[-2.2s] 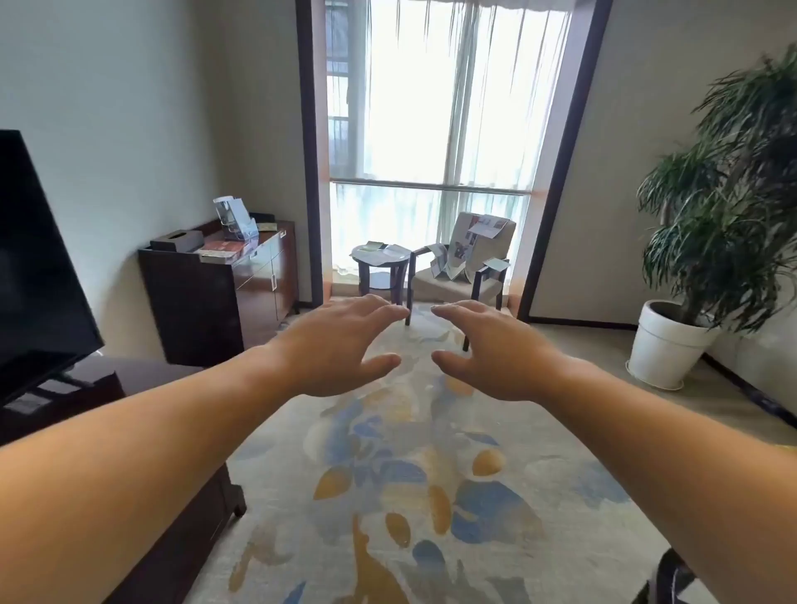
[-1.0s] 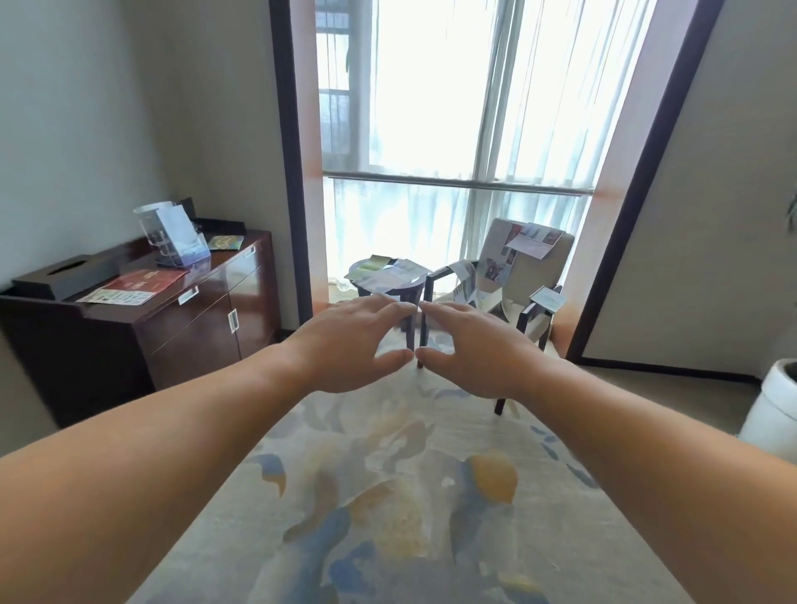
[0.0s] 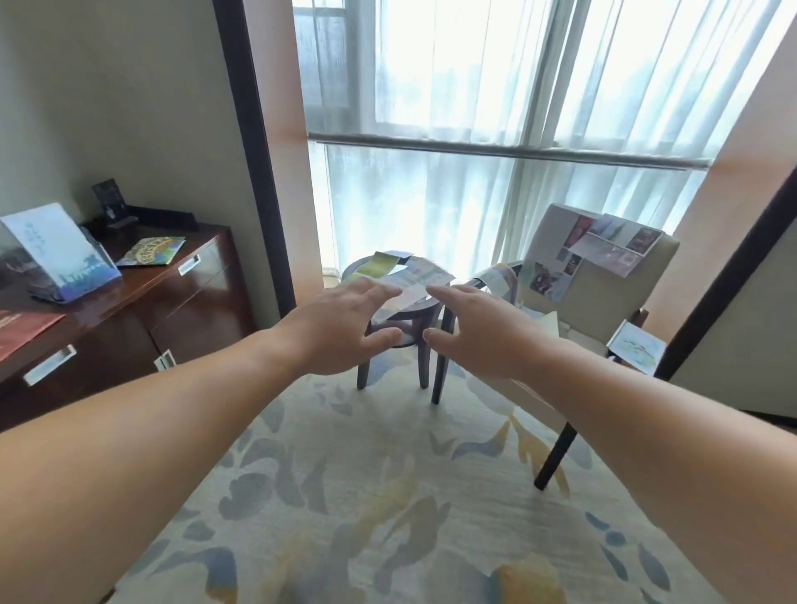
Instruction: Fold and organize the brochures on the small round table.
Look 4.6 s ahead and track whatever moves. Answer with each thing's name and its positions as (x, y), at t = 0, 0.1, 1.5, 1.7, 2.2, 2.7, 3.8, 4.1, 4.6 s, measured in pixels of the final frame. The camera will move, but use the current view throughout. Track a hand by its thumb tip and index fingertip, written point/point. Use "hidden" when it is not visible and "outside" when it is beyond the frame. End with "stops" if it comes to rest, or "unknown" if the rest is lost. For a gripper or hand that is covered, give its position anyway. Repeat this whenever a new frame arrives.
left hand: (403, 327)/(403, 282) (403, 314)/(403, 276) (397, 233)/(394, 227) (392, 237)/(390, 232) (385, 264)/(381, 263) (381, 293)/(379, 285) (382, 297)/(382, 289) (381, 293)/(380, 287) (371, 282)/(363, 276)
right hand: (422, 326)/(425, 277) (418, 307)/(421, 266) (406, 230)/(405, 221) (401, 233)/(401, 225) (392, 260)/(390, 257) (388, 281)/(388, 278) (380, 306)/(391, 290) (388, 304)/(391, 288) (399, 287)/(394, 286)

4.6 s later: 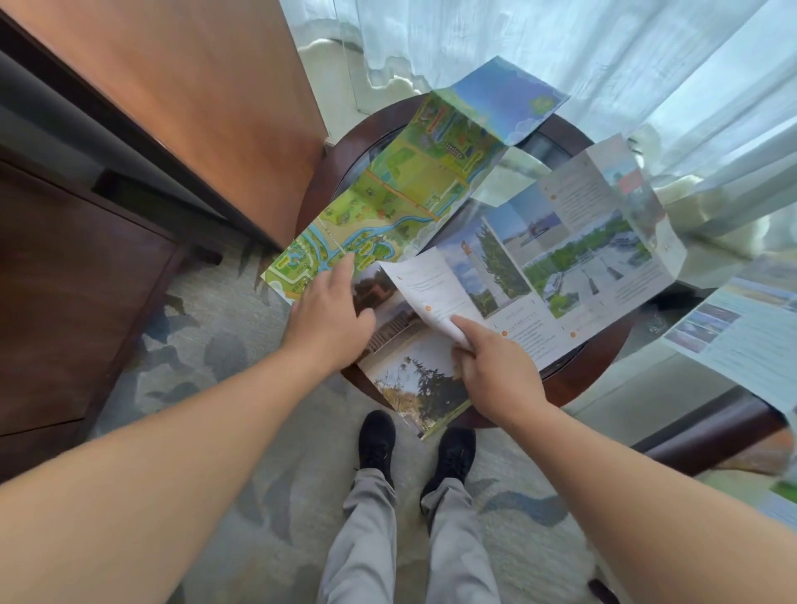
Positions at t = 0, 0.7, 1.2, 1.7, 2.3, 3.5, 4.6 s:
pink brochure with red gate cover: (511, 280) (542, 258) (479, 292) (498, 291) (494, 302) (523, 263) (511, 307)
left hand: (368, 309)/(352, 259) (395, 251)/(416, 234) (458, 235)/(452, 237) (454, 245)/(471, 221) (478, 249)/(506, 251) (520, 249)/(536, 239) (558, 292)/(553, 238)
right hand: (457, 343)/(446, 320) (414, 354)/(425, 273) (510, 267)/(492, 247) (525, 264)/(513, 249) (542, 268)/(522, 259) (582, 228)/(581, 233) (514, 335)/(568, 254)

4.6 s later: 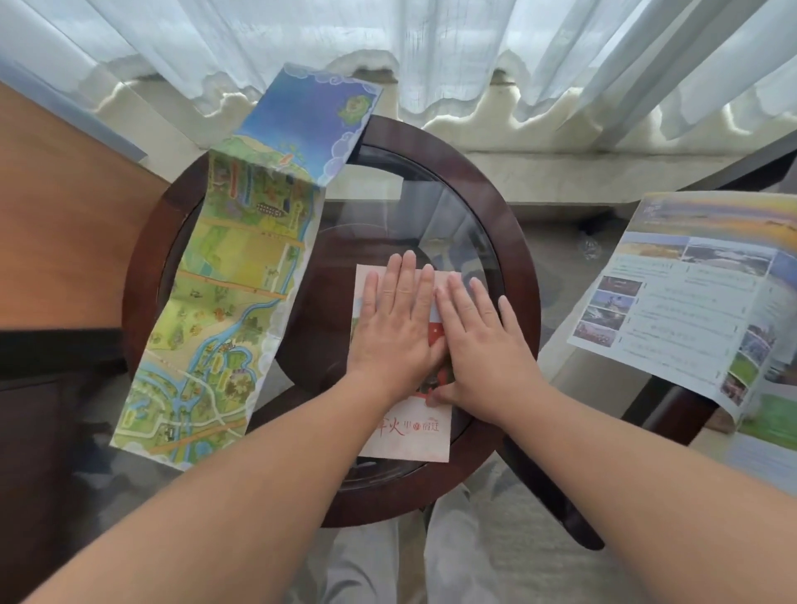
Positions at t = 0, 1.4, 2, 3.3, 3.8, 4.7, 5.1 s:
green and blue illustrated map brochure: (243, 268) (243, 268) (243, 268) (202, 237) (242, 301) (271, 283) (271, 279)
left hand: (449, 324)/(422, 263) (458, 423)/(426, 334) (347, 404)/(341, 358) (223, 296)/(202, 249) (149, 310)/(135, 279) (303, 280)/(270, 222) (266, 279)/(206, 225)
right hand: (421, 390)/(443, 278) (432, 398)/(442, 279) (423, 384)/(439, 273) (247, 158)/(220, 136) (273, 321)/(269, 256) (319, 303)/(296, 215) (318, 312)/(297, 213)

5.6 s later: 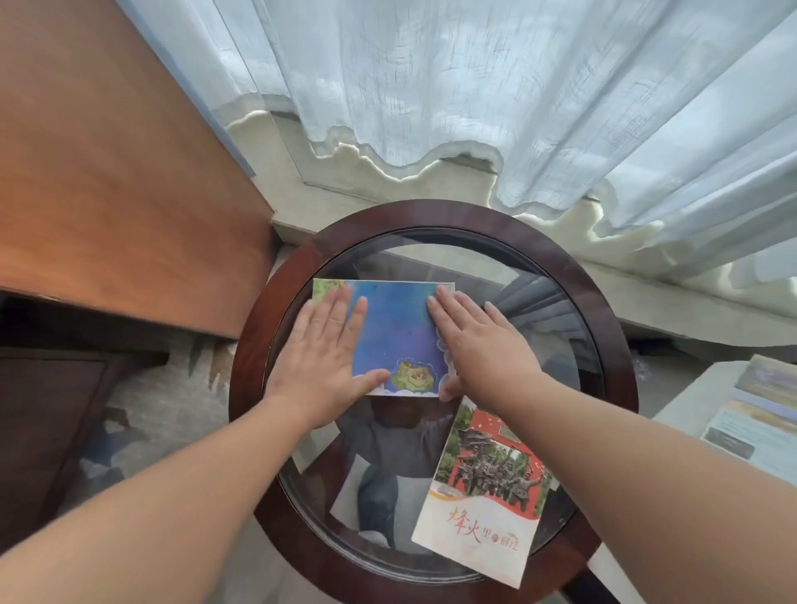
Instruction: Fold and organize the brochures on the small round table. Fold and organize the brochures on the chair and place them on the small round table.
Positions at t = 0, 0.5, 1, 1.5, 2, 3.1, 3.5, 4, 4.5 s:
brochure with colorful fields cover: (757, 413) (757, 413) (757, 413) (731, 434) (741, 448) outside outside outside outside
left hand: (387, 366)/(357, 295) (569, 382)/(566, 313) outside outside outside outside outside outside outside
right hand: (430, 385)/(429, 287) (607, 387)/(630, 325) outside outside outside outside outside outside outside

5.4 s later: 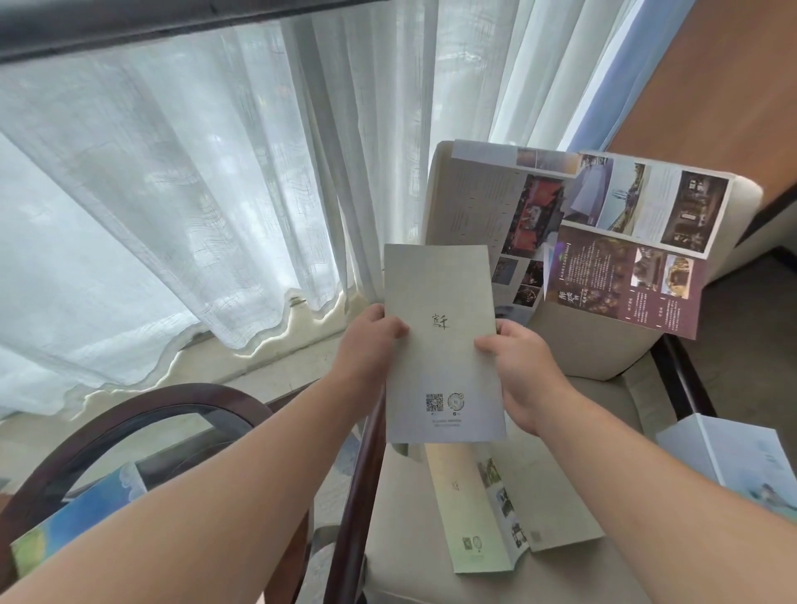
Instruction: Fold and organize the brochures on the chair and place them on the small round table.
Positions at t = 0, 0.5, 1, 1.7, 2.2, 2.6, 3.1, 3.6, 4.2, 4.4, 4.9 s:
brochure with colorful fields cover: (442, 344) (446, 342) (448, 349) (328, 399) (206, 503) (194, 549) (209, 548) (211, 548) stops
left hand: (401, 333)/(411, 321) (403, 336)/(409, 324) (401, 340)/(406, 322) (297, 361)/(316, 352) (152, 474)/(156, 463) (155, 527)/(164, 507) (176, 535)/(176, 512) (185, 530)/(165, 497) (249, 553)/(228, 508) (263, 593)/(239, 532) (260, 528)/(251, 495)
right hand: (472, 343)/(463, 334) (473, 341)/(467, 326) (475, 342)/(466, 328) (314, 402)/(308, 356) (239, 443)/(239, 414) (223, 512)/(230, 469) (225, 530)/(238, 482) (234, 535)/(234, 470) (249, 535)/(235, 464) (251, 534)/(236, 465) (255, 521)/(264, 458)

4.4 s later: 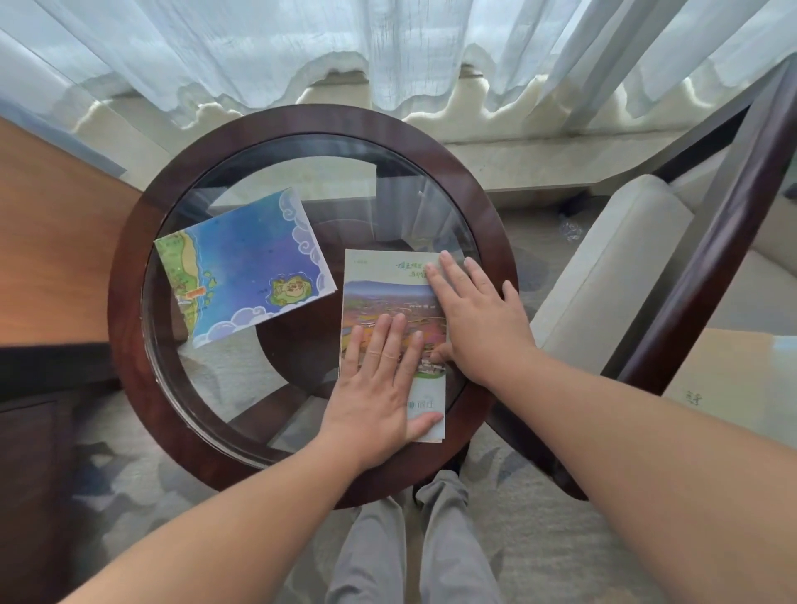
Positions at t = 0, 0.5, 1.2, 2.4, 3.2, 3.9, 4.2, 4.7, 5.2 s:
cream food brochure: outside outside outside outside (776, 354) (273, 437) (282, 422) (282, 368) (289, 357)
orange and green brochure: (735, 380) (735, 380) (735, 380) (679, 396) (704, 398) (704, 398) (704, 398) hidden hidden
left hand: (435, 411)/(411, 335) (478, 354)/(462, 305) (786, 445)/(753, 392) outside outside (224, 425)/(210, 411) (236, 407)/(218, 400) (239, 350)/(203, 344) (288, 321)/(247, 268)
right hand: (429, 344)/(431, 256) (504, 350)/(533, 267) (780, 471)/(783, 448) outside outside (273, 426)/(300, 371) (278, 410)/(303, 366) (280, 364)/(300, 324) (303, 359)/(278, 273)

